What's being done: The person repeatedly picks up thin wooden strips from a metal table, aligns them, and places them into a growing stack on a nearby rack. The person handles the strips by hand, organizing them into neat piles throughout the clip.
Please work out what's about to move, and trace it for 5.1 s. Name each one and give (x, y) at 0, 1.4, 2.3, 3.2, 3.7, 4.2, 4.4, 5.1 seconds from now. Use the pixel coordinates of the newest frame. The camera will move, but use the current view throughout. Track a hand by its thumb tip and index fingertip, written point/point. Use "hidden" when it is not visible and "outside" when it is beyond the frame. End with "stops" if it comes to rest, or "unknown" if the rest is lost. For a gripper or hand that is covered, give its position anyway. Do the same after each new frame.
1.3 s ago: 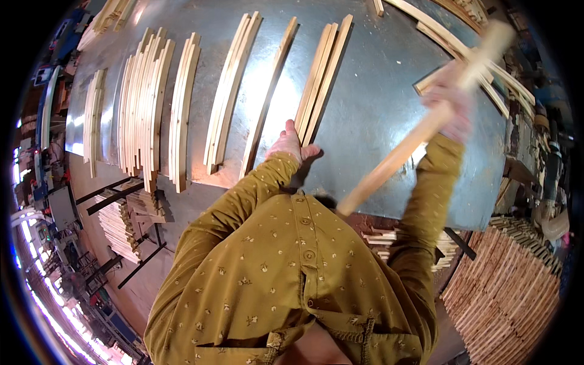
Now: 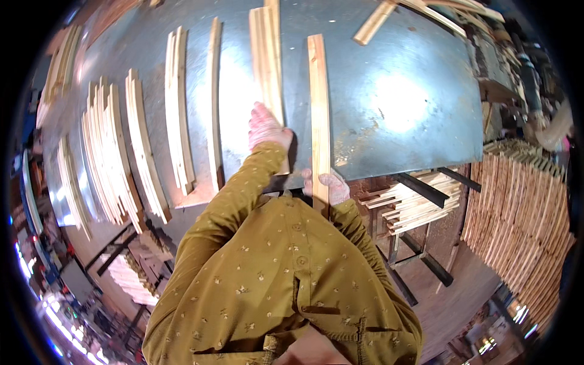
wooden strip: (319, 120) (432, 226) hidden hidden hidden (428, 228) (428, 228) hidden
wooden strip: (214, 105) (214, 105) (214, 105) (215, 63) (270, 74) (418, 253) (417, 232) hidden
small bundle of wooden strips: (268, 80) (306, 98) (245, 83) (245, 105) stops
small bundle of wooden strips: (177, 111) (177, 111) (177, 111) (177, 111) (183, 92) (168, 90) (160, 104) (171, 157)
left hand: (286, 131)/(252, 105) (296, 124)/(273, 117) (265, 141)/(240, 132) (224, 141)/(210, 127) (194, 152)/(177, 148) (181, 142)/(165, 140) (194, 144)/(178, 139) (198, 189)/(193, 178)
right hand: (322, 178)/(312, 163) (403, 226)/(398, 228) (287, 138)/(298, 122) (208, 121)/(231, 95) (276, 128)/(269, 128) (397, 258)/(399, 255) (401, 239)/(398, 240) (421, 232)/(423, 230)

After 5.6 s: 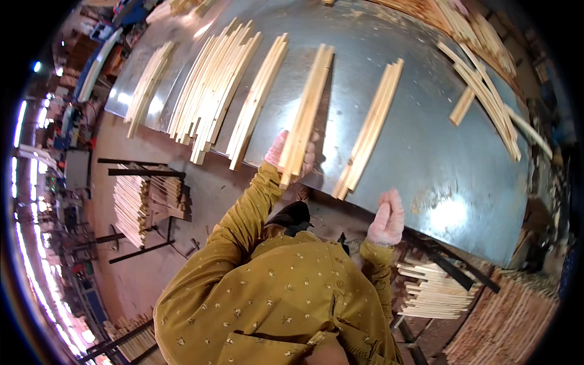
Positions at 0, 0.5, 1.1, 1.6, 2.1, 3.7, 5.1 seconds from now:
small bundle of wooden strips: (372, 128) (332, 104) (259, 79) (262, 82) (272, 98) (167, 91) hidden
small bundle of wooden strips: (307, 111) (185, 81) (191, 72) (191, 72) hidden hidden hidden
small bundle of wooden strips: (256, 99) (256, 99) (268, 77) (268, 77) (275, 85) (168, 84) hidden
curved wooden strips: hidden hidden hidden hidden hidden (101, 193) (138, 238)
left hand: (286, 132)/(315, 141) (200, 109)/(185, 100) (263, 134)/(239, 114) (265, 125)/(247, 113) (258, 118)/(267, 120) (118, 196)/(112, 203) (147, 238)/(148, 244)
right hand: (385, 203)/(398, 192) (323, 145)/(354, 130) (286, 142)/(297, 131) (306, 142)/(313, 133) (275, 97)/(291, 85) (164, 89)/(178, 81) (148, 87)/(153, 84)

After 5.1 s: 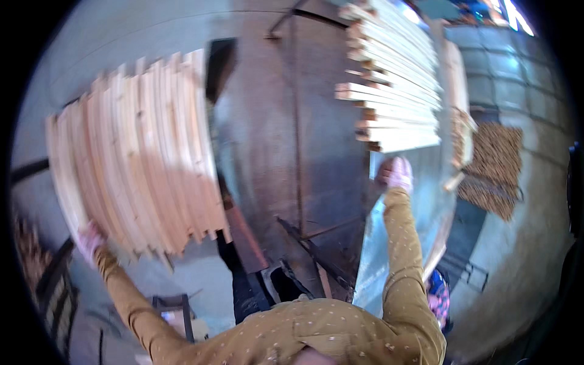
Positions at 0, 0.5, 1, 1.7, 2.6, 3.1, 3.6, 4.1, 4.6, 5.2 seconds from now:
curved wooden strips: (67, 190) (65, 171) (60, 177) hidden hidden hidden hidden hidden hidden hidden
wooden strip: hidden (403, 79) (464, 74) (440, 354) outside (384, 320) (409, 159) (405, 147) (408, 150) (390, 213)
left hand: (88, 218)/(83, 223) (87, 214)/(79, 222) (93, 205)/(81, 212) outside/(434, 343) (341, 329)/(337, 322) (367, 335)/(366, 327) (397, 165)/(400, 149) (391, 152)/(401, 142) (396, 156)/(410, 133) (374, 138)/(386, 126)
right hand: (399, 162)/(398, 160) (386, 84)/(389, 74) (473, 82)/(476, 78) (468, 352)/(471, 349) outside (351, 340)/(364, 335) (331, 312)/(339, 300) (349, 297)/(358, 284) (403, 206)/(394, 196) (399, 213)/(399, 206)

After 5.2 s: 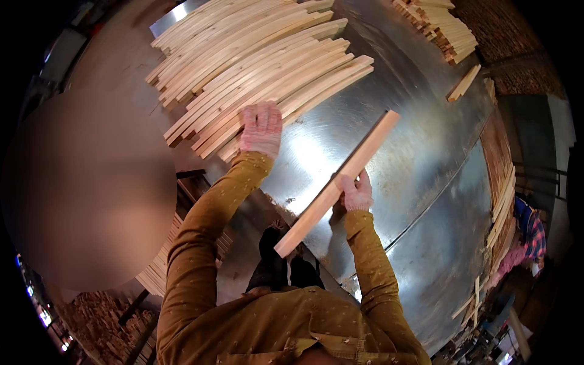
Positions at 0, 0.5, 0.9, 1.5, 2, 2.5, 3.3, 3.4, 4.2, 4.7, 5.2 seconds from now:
wooden strip: (338, 181) (297, 129) (283, 105) hidden hidden hidden hidden hidden hidden hidden hidden
curved wooden strip: (292, 102) (197, 176) (115, 290) (108, 282) (128, 253) hidden hidden hidden hidden hidden hidden
bunch of wooden strips: hidden hidden hidden hidden hidden hidden (459, 324) (459, 324) (459, 324) (461, 319) (446, 331)
left hand: (263, 127)/(264, 108) (209, 271)/(192, 255) (165, 313)/(151, 304) (146, 305)/(136, 307) (149, 267)/(139, 269) (142, 257)/(134, 259) (391, 328)/(402, 318) (389, 332)/(401, 322) (449, 333)/(456, 328) (455, 320)/(463, 312) (470, 314)/(478, 305)
right hand: (344, 176)/(354, 164) (304, 109)/(319, 108) (277, 92)/(301, 94) (294, 89)/(289, 98) (309, 121)/(328, 112) (307, 189)/(305, 179) (375, 346)/(381, 342) (374, 351)/(379, 348) (416, 351)/(418, 349) (432, 340)/(435, 339) (440, 335)/(441, 332)

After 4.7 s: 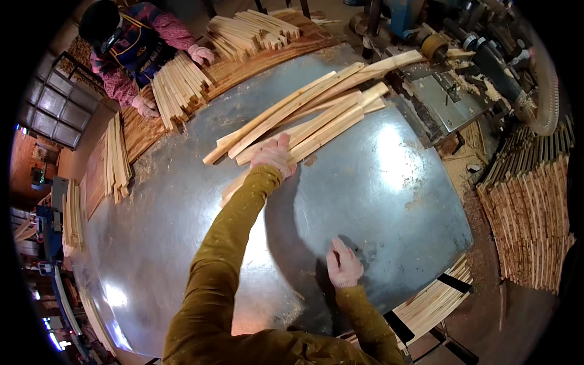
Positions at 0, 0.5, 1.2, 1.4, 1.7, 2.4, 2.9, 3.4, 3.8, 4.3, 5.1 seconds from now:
bunch of wooden strips: (306, 141) (333, 192) (288, 206) (256, 242) (234, 263) (164, 305) (164, 305) (164, 305) (164, 305) (164, 305) (169, 275)
bundle of wooden strips: (283, 109) (297, 91) (249, 198) (215, 235) (179, 243) (125, 304) (150, 322) (144, 326) (145, 313) (139, 317) (128, 306)
wooden strip: hidden hidden (262, 238) (260, 271) (242, 262) (242, 262) (229, 245) (184, 281) (189, 272) hidden hidden
left hand: (295, 171)/(282, 144) (285, 116)/(264, 97) (264, 238)/(246, 220) (241, 280)/(225, 270) (194, 264)/(174, 261) (146, 319)/(149, 310) (171, 340)/(175, 329) (161, 340)/(171, 334) (168, 335)/(166, 331) (170, 343)/(156, 332) (155, 333)/(143, 327)
right hand: (329, 253)/(334, 239) (320, 228)/(329, 212) (282, 223)/(294, 191) (263, 264)/(273, 228) (251, 299)/(254, 265) (177, 316)/(176, 297) (184, 335)/(177, 314) (167, 338)/(169, 328) (178, 323)/(175, 304) (154, 327)/(158, 317) (192, 320)/(201, 299)

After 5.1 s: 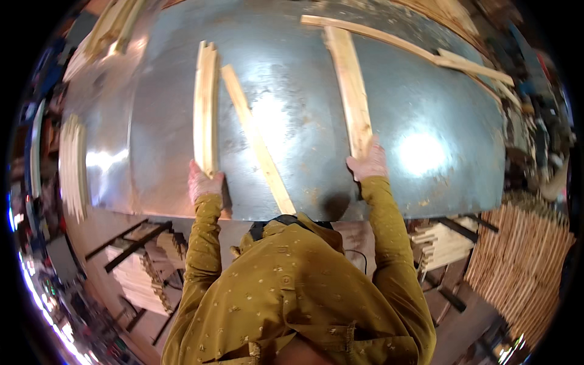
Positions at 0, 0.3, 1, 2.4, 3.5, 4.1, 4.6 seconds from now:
bunch of wooden strips: (352, 96) (313, 89) (200, 121) hidden hidden hidden hidden
bundle of wooden strips: (206, 114) (195, 126) (164, 136) (222, 128) (265, 102) (260, 103) (272, 102)
left hand: (223, 173)/(196, 161) (210, 176)/(184, 167) (170, 172)/(171, 164) (219, 192)/(209, 171) (282, 165)/(250, 144) (252, 151)/(247, 145) (269, 152)/(267, 144)
right hand: (346, 159)/(372, 140) (315, 158)/(312, 135) (198, 163)/(213, 144) (343, 146)/(366, 133) (290, 134)/(292, 134) (250, 125)/(273, 105) (269, 122)/(296, 105)

